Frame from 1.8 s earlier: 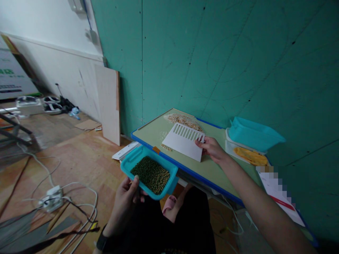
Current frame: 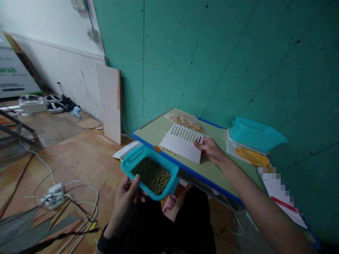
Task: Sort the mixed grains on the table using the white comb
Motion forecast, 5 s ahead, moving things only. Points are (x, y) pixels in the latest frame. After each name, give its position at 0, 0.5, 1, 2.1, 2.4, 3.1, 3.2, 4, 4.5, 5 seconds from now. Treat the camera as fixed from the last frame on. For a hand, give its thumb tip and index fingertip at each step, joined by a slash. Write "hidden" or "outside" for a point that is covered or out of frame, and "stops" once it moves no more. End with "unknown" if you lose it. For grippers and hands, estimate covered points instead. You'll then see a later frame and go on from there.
white plastic comb: (182, 143) (183, 143) (182, 145) (178, 147) (184, 136) (173, 149) (176, 148) (187, 143) (189, 137) (181, 136)
turquoise container of beans: (150, 173) (154, 179) (156, 180) (155, 180) stops
left hand: (140, 176)/(140, 184) (145, 181)/(143, 189) (146, 181)/(145, 189) (146, 182)/(144, 190) (145, 181)/(144, 190) (143, 182)/(141, 191) stops
right hand: (192, 143)/(193, 144) (192, 143)/(194, 144) (193, 144)/(194, 145) (187, 151)/(187, 149) (190, 142)/(191, 142) (181, 157)/(180, 156) (184, 156)/(182, 155) (194, 148)/(194, 147) (195, 141)/(197, 140) (186, 140)/(188, 139)

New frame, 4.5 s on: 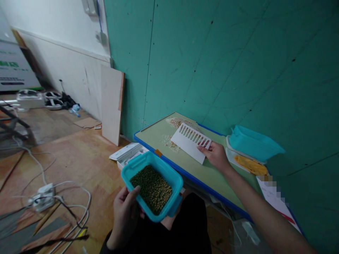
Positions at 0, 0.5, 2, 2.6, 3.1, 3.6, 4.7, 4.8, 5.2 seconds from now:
white plastic comb: (191, 143) (182, 141) (191, 152) (192, 154) (187, 155) (185, 150) (178, 151) (180, 149) (178, 140)
turquoise container of beans: (152, 186) (153, 185) (152, 185) (152, 185) (154, 184) (149, 181) (150, 181) (150, 181) (144, 177)
left hand: (141, 186)/(139, 194) (142, 186)/(141, 194) (141, 185)/(138, 195) (142, 183)/(137, 196) (143, 185)/(142, 192) (139, 180)/(137, 187) (139, 179)/(137, 185) (139, 178)/(137, 185) (134, 174)/(131, 179)
right hand: (196, 147)/(197, 145) (188, 145)/(189, 144) (199, 157)/(200, 155) (201, 160)/(201, 158) (196, 161)/(196, 159) (192, 154)/(192, 153) (186, 156)/(186, 155) (187, 154)/(187, 153) (183, 144)/(184, 143)

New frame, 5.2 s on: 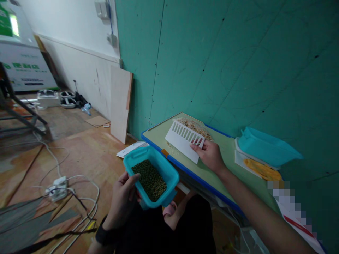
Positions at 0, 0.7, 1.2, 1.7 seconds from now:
white plastic comb: (185, 140) (177, 143) (174, 146) (151, 143)
right hand: (191, 145)/(191, 144) (183, 147)/(183, 145) (181, 152)/(180, 152) (157, 157)/(152, 147)

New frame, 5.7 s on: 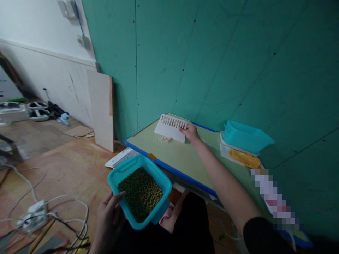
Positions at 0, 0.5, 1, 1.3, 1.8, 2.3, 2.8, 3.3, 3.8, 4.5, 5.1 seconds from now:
white plastic comb: (171, 128) (169, 129) (167, 129) (166, 131) (165, 132) (164, 134) (162, 134) (160, 136) (159, 138) (159, 136) (157, 139)
right hand: (178, 128)/(179, 129) (176, 129)/(178, 130) (174, 129)/(176, 131) (173, 131)/(175, 131) (173, 131)/(175, 132) (171, 133)/(174, 133) (169, 133)/(173, 134) (167, 134)/(171, 135) (165, 136)/(169, 136) (166, 135)/(170, 136) (165, 138)/(168, 138)

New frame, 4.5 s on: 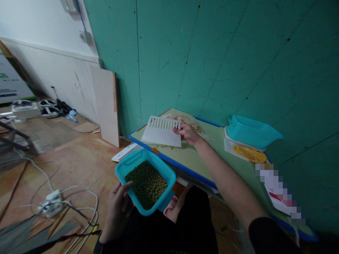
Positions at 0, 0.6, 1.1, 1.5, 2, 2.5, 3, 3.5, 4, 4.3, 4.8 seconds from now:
white plastic comb: (163, 131) (161, 133) (181, 130) (195, 144) (188, 154) (186, 147) (184, 152) (173, 144) (192, 139) (192, 141) (188, 144)
turquoise container of beans: (146, 181) (146, 181) (149, 181) (151, 181) (153, 181) (150, 180) (150, 180) (147, 178) (150, 181) stops
right hand: (170, 130)/(173, 130) (168, 133)/(171, 133) (189, 131)/(191, 131) (203, 147)/(205, 145) (198, 157)/(198, 157) (195, 151)/(195, 151) (193, 155)/(194, 154) (181, 148)/(181, 148) (199, 141)/(201, 140) (199, 143)/(200, 143) (196, 146)/(197, 145)

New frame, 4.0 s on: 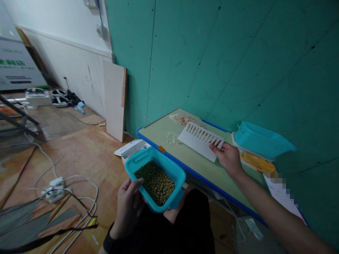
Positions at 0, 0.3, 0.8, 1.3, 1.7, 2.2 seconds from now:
white plastic comb: (200, 141) (199, 143) (196, 145) (192, 148) (191, 152) (216, 176)
turquoise container of beans: (155, 179) (156, 179) (157, 178) (157, 179) (159, 180) (168, 186)
left hand: (144, 176)/(140, 186) (145, 175)/(141, 187) (145, 176)/(140, 188) (145, 177)/(141, 187) (149, 178)/(146, 189) (156, 182)/(153, 191)
right hand: (208, 143)/(209, 143) (207, 146)/(207, 146) (204, 149)/(204, 147) (202, 153)/(201, 152) (202, 157)/(200, 156) (230, 186)/(227, 186)

